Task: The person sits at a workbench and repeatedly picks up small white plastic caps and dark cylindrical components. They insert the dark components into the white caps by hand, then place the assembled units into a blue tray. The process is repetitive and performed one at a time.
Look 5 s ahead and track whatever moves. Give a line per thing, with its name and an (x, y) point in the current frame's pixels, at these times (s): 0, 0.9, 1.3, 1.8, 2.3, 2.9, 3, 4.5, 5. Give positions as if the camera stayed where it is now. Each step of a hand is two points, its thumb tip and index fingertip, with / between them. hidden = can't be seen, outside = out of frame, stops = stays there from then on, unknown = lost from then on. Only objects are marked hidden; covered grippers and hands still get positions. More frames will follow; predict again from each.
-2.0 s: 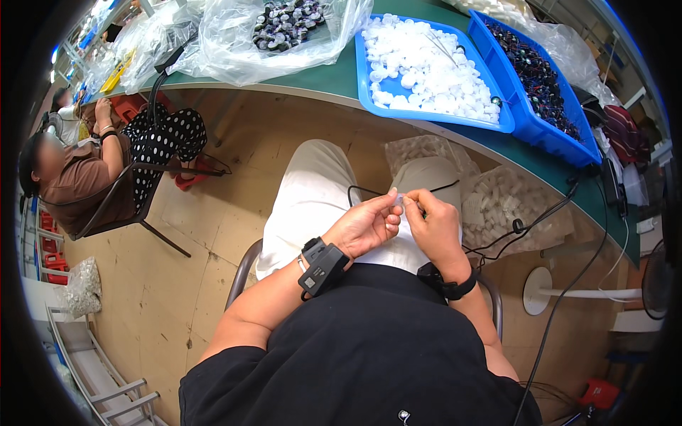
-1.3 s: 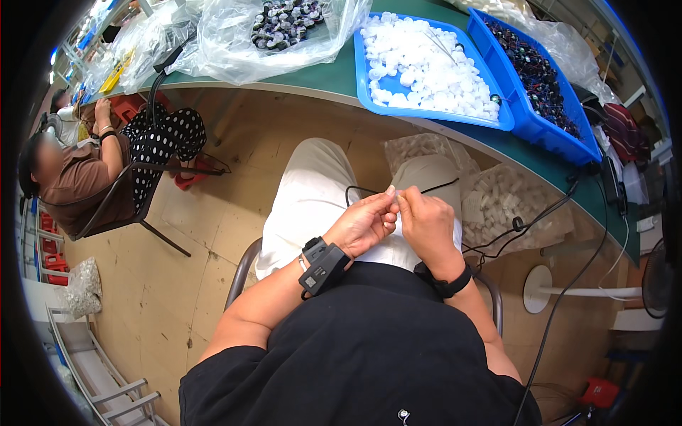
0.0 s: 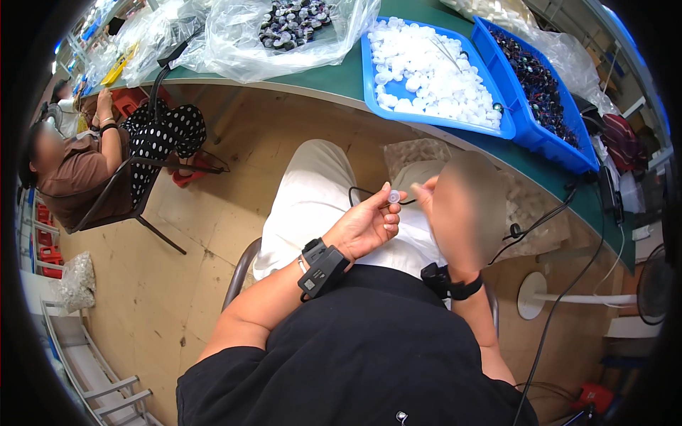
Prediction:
white cap with dark cylindrical component: (394, 197) (393, 174) (388, 175) (381, 177) (380, 180) (380, 176) (380, 176) (395, 193) (402, 197)
metal tweezers: (448, 53) (451, 37) (405, 184) (404, 198) (404, 200) (404, 194) (403, 190) (462, 78) (462, 78)
left hand: (386, 183)/(404, 195) (383, 160)/(403, 173) (377, 161)/(399, 172) (372, 165)/(390, 174) (374, 169)/(389, 176) (374, 167)/(384, 174) (366, 162)/(377, 168) (388, 179)/(404, 190) (394, 185)/(405, 196)
right hand: (423, 185)/(426, 186) (468, 53)/(470, 57) (413, 203)/(415, 200) (410, 215)/(411, 206) (411, 216)/(413, 208) (417, 210)/(421, 200) (421, 207)/(426, 196) (415, 202)/(418, 203) (412, 203)/(414, 203)

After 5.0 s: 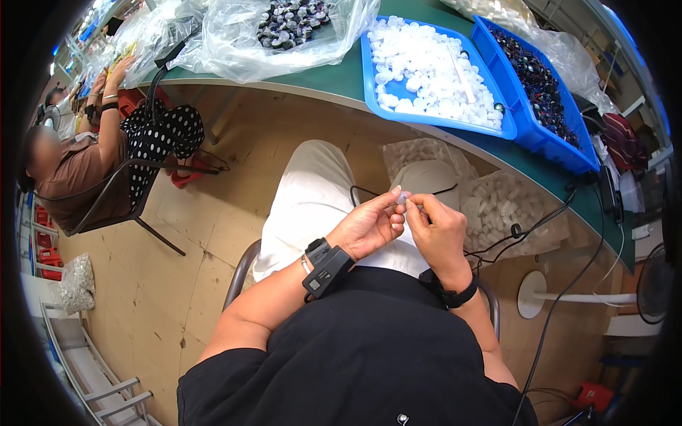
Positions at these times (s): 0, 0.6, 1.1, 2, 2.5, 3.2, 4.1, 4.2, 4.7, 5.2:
left hand: (394, 185)/(406, 197) (394, 187)/(404, 199) (395, 188)/(407, 198) (397, 191)/(402, 202) (398, 191)/(407, 196) (393, 189)/(404, 199) (396, 193)/(397, 207) (396, 194)/(396, 207) (404, 202)/(409, 199) (404, 208)/(405, 196)

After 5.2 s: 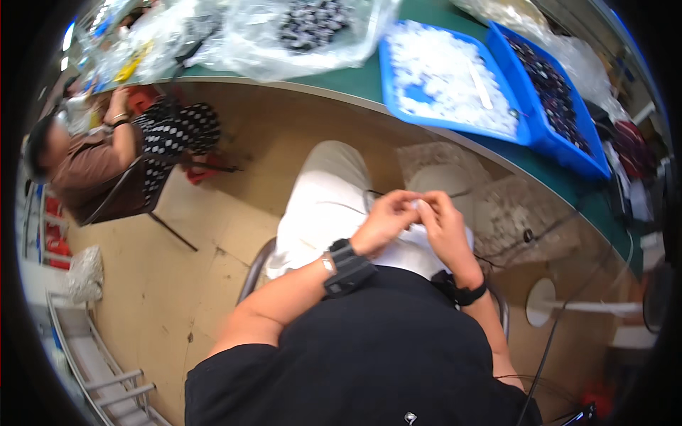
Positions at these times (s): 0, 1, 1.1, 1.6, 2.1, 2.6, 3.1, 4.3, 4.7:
white cap with dark cylindrical component: (415, 203) (433, 204) (435, 202) (432, 201) (432, 201) (430, 200) (431, 197) stops
left hand: (423, 210)/(424, 199) (421, 196)/(430, 209) (426, 200)/(431, 203) (429, 206)/(427, 202) (429, 209)/(429, 202) (428, 209)/(427, 202) (428, 203)/(430, 198) (416, 188)/(425, 201) (419, 194)/(424, 200)
right hand: (424, 204)/(424, 202) (441, 199)/(446, 200) (443, 198)/(447, 200) (441, 196)/(434, 199) (439, 195)/(433, 200) (436, 196)/(436, 204) (439, 192)/(438, 198) (421, 203)/(426, 189) (422, 205)/(424, 187)

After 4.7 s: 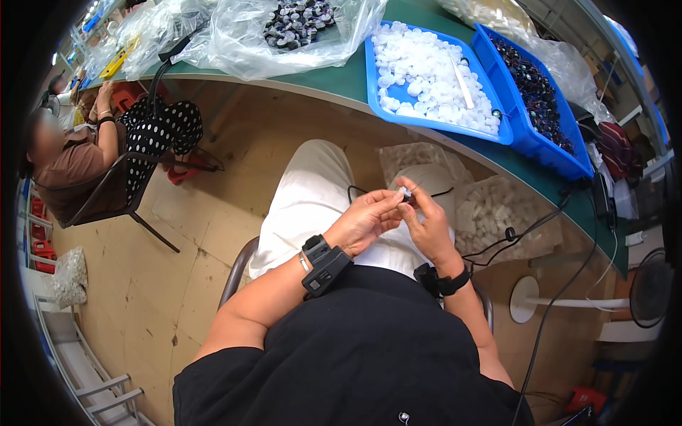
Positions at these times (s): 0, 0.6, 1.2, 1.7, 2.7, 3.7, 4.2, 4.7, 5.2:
left hand: (397, 193)/(403, 199) (408, 208)/(405, 200) (399, 194)/(403, 198) (403, 195)/(408, 189) (395, 189)/(408, 195) (399, 193)/(410, 206) (410, 210)/(403, 203) (408, 209)/(401, 193) (406, 214)/(420, 194)
right hand: (400, 204)/(402, 186) (411, 199)/(401, 194) (406, 201)/(402, 186) (414, 198)/(410, 188) (397, 210)/(405, 181) (400, 210)/(408, 193) (397, 213)/(402, 188) (416, 196)/(408, 189) (408, 203)/(396, 198)

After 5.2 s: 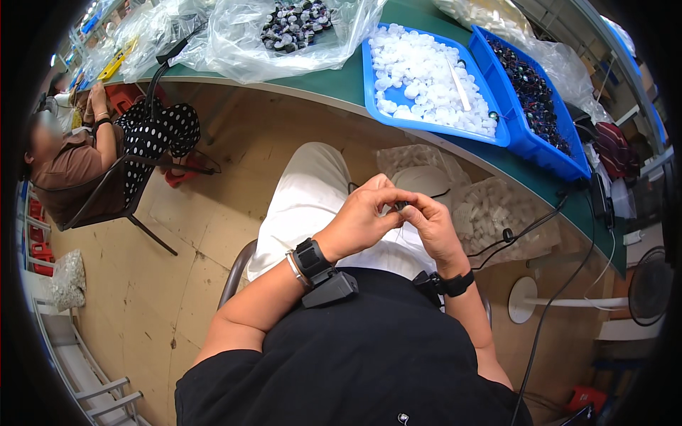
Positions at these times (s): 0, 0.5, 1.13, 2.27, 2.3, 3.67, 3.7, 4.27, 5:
white cap with dark cylindrical component: (400, 206) (373, 105) hidden hidden hidden hidden hidden hidden hidden
dark component with green end: (492, 116) (492, 116) hidden (428, 153) (427, 152) hidden hidden hidden hidden
white plastic cap: hidden hidden hidden (410, 169) (409, 169) (413, 201) (413, 202) (403, 199) (392, 196)
left hand: (403, 217)/(417, 197) (376, 115)/(375, 96) (417, 96)/(418, 87) (412, 146)/(423, 162) (408, 146)/(422, 161) (426, 201)/(425, 203) (428, 202)/(425, 204) (409, 195)/(408, 200) (382, 187)/(394, 186)
right hand: (405, 205)/(394, 201) (447, 165)/(442, 157) (502, 114)/(502, 116) (461, 156)/(462, 134) (467, 157)/(469, 136) (430, 195)/(438, 201) (428, 198)/(436, 203) (413, 206)/(417, 208) (413, 205)/(416, 205)

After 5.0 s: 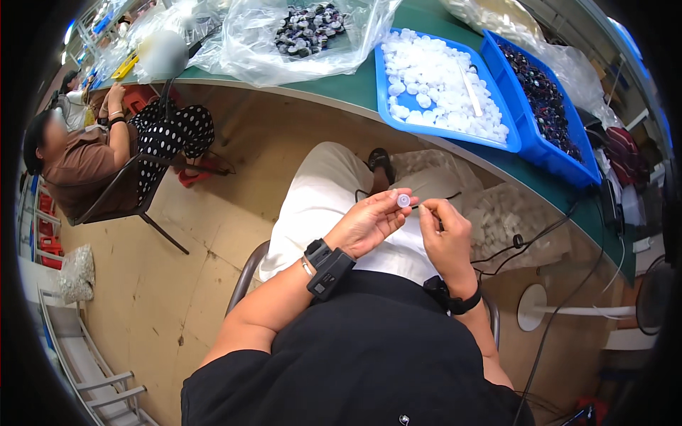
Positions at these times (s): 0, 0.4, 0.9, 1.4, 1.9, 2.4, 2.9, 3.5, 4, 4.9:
left hand: (395, 192)/(406, 191) (394, 194)/(405, 192) (394, 196)/(403, 187) (398, 197)/(406, 187) (398, 200)/(407, 191) (400, 200)/(409, 191) (407, 205)/(411, 192) (408, 199)/(413, 196) (398, 199)/(408, 201) (404, 206)/(411, 203)

